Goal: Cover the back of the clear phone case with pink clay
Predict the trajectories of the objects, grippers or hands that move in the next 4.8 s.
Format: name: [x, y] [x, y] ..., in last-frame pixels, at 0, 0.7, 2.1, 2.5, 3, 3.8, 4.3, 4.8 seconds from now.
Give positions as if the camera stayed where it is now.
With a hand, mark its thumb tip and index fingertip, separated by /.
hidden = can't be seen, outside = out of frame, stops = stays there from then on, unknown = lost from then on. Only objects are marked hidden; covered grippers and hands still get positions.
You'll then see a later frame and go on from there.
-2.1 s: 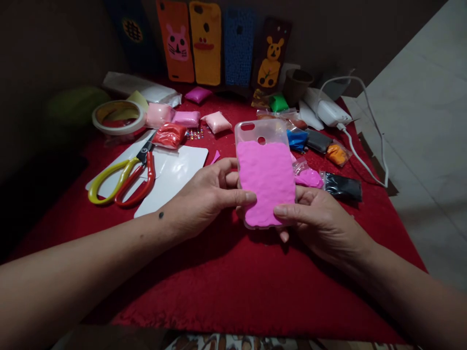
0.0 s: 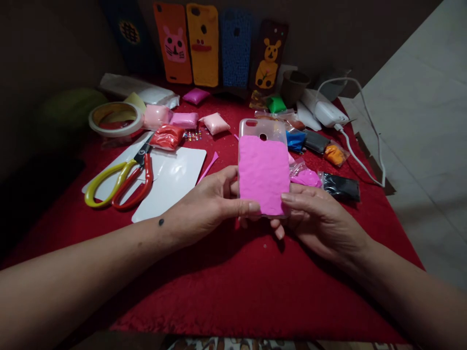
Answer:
clear phone case with pink clay layer: [263, 169] [261, 172] [256, 176] [258, 177] [265, 184] [272, 211] [266, 224] [272, 222]
left hand: [273, 210]/[260, 187] [279, 214]/[266, 189] [266, 200]/[257, 171] [265, 204]/[259, 170] [276, 222]/[270, 176] [270, 187]/[269, 180] [261, 182]/[254, 170] [260, 180]/[254, 166]
right hand: [276, 197]/[267, 203] [265, 213]/[264, 210] [267, 201]/[268, 213] [274, 189]/[277, 214] [282, 181]/[280, 199] [288, 182]/[285, 197] [277, 194]/[276, 205] [275, 199]/[266, 195]

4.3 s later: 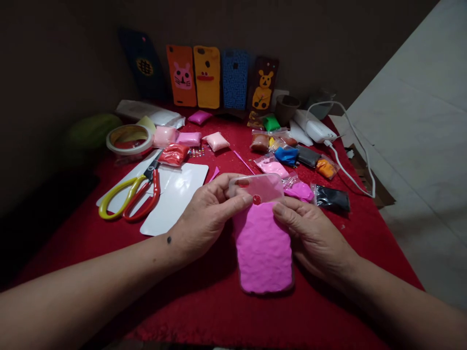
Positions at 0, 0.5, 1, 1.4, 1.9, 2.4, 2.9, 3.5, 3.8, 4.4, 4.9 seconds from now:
clear phone case with pink clay layer: [262, 233] [267, 232] [271, 236] [269, 237] [269, 236] [265, 242] [257, 239] [252, 242] stops
plastic bag of bright pink clay: [299, 190] [299, 190] [299, 190] [299, 190] [299, 190] [299, 190] [297, 185] [290, 194] [277, 218] [271, 228] [270, 230]
left hand: [257, 196]/[251, 184] [255, 194]/[250, 182] [255, 195]/[251, 179] [252, 188]/[250, 179] [256, 195]/[253, 180] [260, 201]/[252, 183] [256, 199]/[250, 188] [242, 182]/[245, 177] [263, 202]/[265, 213] [265, 210]/[261, 226] [264, 215]/[259, 228]
right hand: [271, 206]/[270, 216] [268, 211]/[261, 207] [270, 211]/[260, 208] [268, 214]/[257, 209] [269, 213]/[258, 212] [264, 219]/[256, 218] [294, 188]/[294, 174] [284, 204]/[285, 170] [272, 232]/[265, 183] [269, 241]/[257, 189] [268, 244]/[255, 193]

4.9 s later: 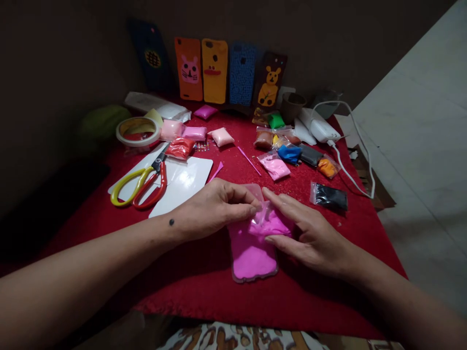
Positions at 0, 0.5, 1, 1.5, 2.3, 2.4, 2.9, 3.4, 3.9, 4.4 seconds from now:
plastic bag of bright pink clay: [269, 223] [267, 228] [266, 223] [270, 215] [268, 220] [265, 218] [267, 219] [275, 207] [273, 207] [270, 208]
left hand: [265, 209]/[259, 220] [262, 219]/[252, 229] [276, 210]/[252, 222] [280, 229]/[250, 238] [253, 216]/[253, 226] [250, 213]/[252, 221] [261, 214]/[257, 221] [258, 196]/[247, 197] [270, 225]/[267, 222] [281, 223]/[270, 217]
right hand: [267, 235]/[257, 187] [267, 242]/[253, 192] [264, 244]/[257, 189] [278, 223]/[276, 236] [282, 224]/[279, 240] [281, 224]/[280, 242] [267, 223]/[254, 200] [271, 211]/[260, 190] [279, 210]/[267, 173] [271, 215]/[262, 181]

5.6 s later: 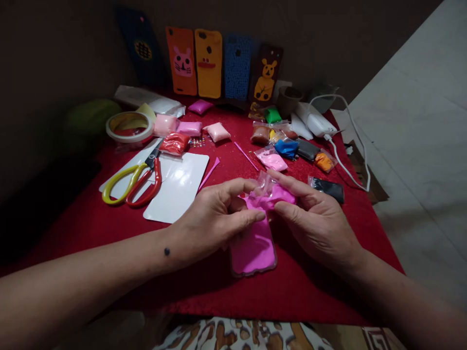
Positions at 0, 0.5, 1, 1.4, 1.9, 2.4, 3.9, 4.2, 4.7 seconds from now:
plastic bag of bright pink clay: [271, 194] [281, 193] [277, 206] [272, 213] [278, 199] [273, 208] [270, 211] stops
left hand: [268, 213]/[263, 196] [273, 219]/[278, 204] [276, 233]/[263, 229] [266, 243]/[253, 237] [263, 220]/[261, 206] [260, 201]/[266, 205] [266, 218]/[264, 219] [264, 216]/[261, 220] [261, 221]/[260, 223]
right hand: [271, 204]/[268, 171] [279, 201]/[281, 165] [271, 212]/[269, 176] [268, 222]/[265, 186] [276, 210]/[273, 178] [277, 202]/[266, 187] [260, 227]/[253, 194] [260, 231]/[253, 193] [260, 221]/[252, 195]

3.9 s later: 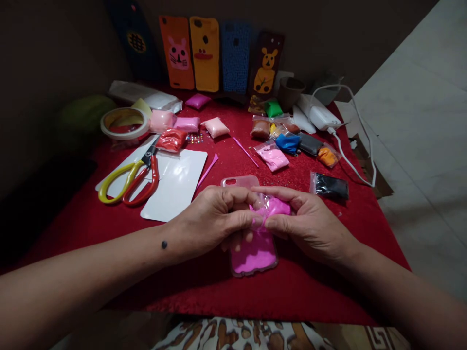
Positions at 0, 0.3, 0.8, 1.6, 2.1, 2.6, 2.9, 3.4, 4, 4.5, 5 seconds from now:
plastic bag of bright pink clay: [270, 210] [270, 210] [269, 211] [268, 212] [270, 214] [270, 210] [271, 209] [277, 203] [300, 178] stops
small piece of pink clay: hidden hidden hidden hidden hidden hidden [254, 206] [248, 200] [247, 188] [260, 192] [276, 198]
left hand: [266, 217]/[264, 218] [264, 215]/[261, 219] [261, 220]/[260, 222] [259, 217]/[263, 217] [258, 215]/[256, 218] [258, 209]/[260, 212] [257, 209]/[259, 211] [253, 203]/[249, 206] [248, 190]/[255, 189] [267, 211]/[275, 210] [258, 205]/[283, 202]
right hand: [260, 227]/[253, 192] [259, 231]/[252, 191] [260, 220]/[252, 193] [263, 215]/[253, 194] [261, 221]/[245, 194] [265, 212]/[253, 189] [267, 213]/[253, 187] [268, 210]/[257, 183] [294, 173]/[288, 160] [260, 222]/[260, 212] [265, 207]/[261, 208]

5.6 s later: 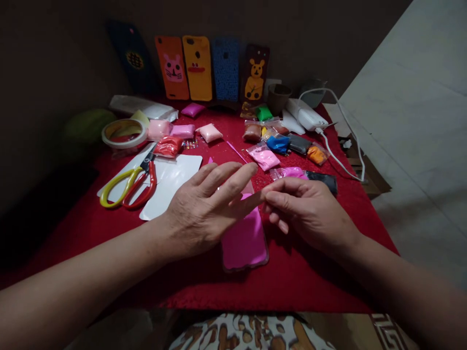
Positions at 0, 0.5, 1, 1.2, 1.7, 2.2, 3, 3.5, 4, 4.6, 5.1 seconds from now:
clear phone case with pink clay layer: [243, 225] [243, 225] [243, 225] [243, 225] [231, 211] stops
small piece of pink clay: [266, 189] [268, 187] [262, 192] [260, 194] [260, 195] [261, 196] [262, 199] [261, 200] [260, 201] [257, 217] hidden
left hand: [242, 200]/[265, 191] [243, 187]/[249, 183] [235, 184]/[249, 187] [237, 186]/[261, 185] [250, 219]/[270, 198] [232, 184]/[255, 184] [223, 171]/[208, 190] [231, 179]/[232, 194] [228, 175]/[256, 179] [260, 213]/[259, 195] [236, 175]/[238, 175]
right hand: [263, 193]/[264, 201] [270, 179]/[262, 187] [262, 186]/[259, 191] [262, 188]/[256, 194] [262, 210]/[253, 201] [261, 199]/[253, 199] [259, 194]/[255, 200] [258, 198]/[253, 201] [259, 197]/[259, 210] [248, 228]/[248, 221] [263, 191]/[273, 209]

